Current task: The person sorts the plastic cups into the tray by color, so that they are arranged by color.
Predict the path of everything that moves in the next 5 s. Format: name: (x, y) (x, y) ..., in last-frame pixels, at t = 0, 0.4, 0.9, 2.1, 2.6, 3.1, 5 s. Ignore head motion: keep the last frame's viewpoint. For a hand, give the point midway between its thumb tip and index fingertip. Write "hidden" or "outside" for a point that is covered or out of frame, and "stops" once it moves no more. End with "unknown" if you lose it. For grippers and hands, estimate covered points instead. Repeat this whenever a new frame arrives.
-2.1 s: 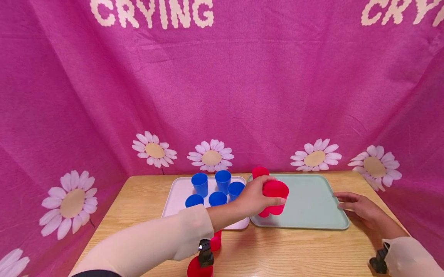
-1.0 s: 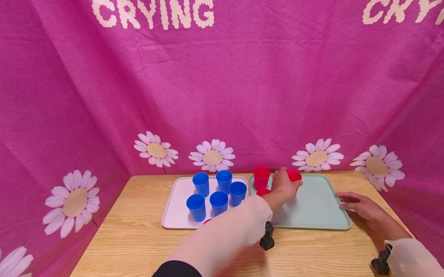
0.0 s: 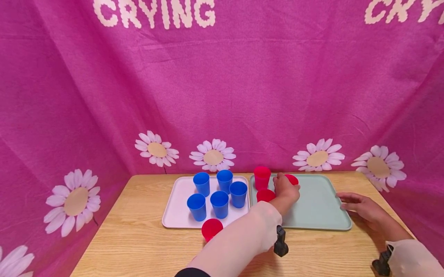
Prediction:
left hand: (292, 180) (291, 180) (291, 177) (292, 176) (277, 200) (235, 218) (218, 258)

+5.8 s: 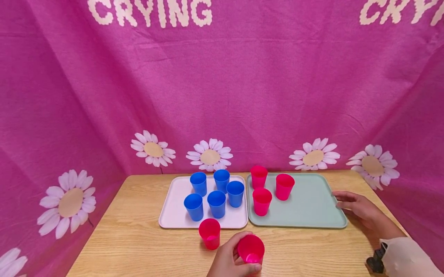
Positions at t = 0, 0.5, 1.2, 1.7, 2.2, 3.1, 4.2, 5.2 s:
red plastic cup: (250, 252) (276, 234) (291, 210) (292, 205) (290, 203) stops
left hand: (259, 242) (283, 224) (294, 202) (295, 198) (293, 197) (295, 196) (291, 212) (228, 216)

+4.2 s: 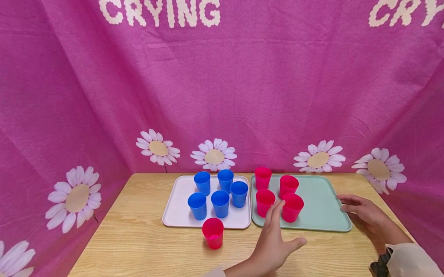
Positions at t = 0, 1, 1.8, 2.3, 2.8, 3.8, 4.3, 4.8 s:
red plastic cup: (213, 232) (213, 232) (213, 232) (215, 232) (241, 230) (310, 224) (323, 214) (326, 209)
left hand: (296, 214) (232, 216) (220, 222) (223, 222) (248, 221) (314, 216) (326, 207) (328, 202)

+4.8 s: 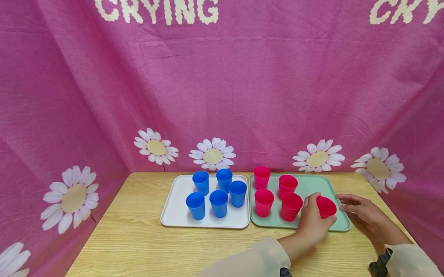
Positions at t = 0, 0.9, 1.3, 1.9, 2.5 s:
left hand: (328, 201) (323, 198) (327, 198) (332, 199) (322, 212)

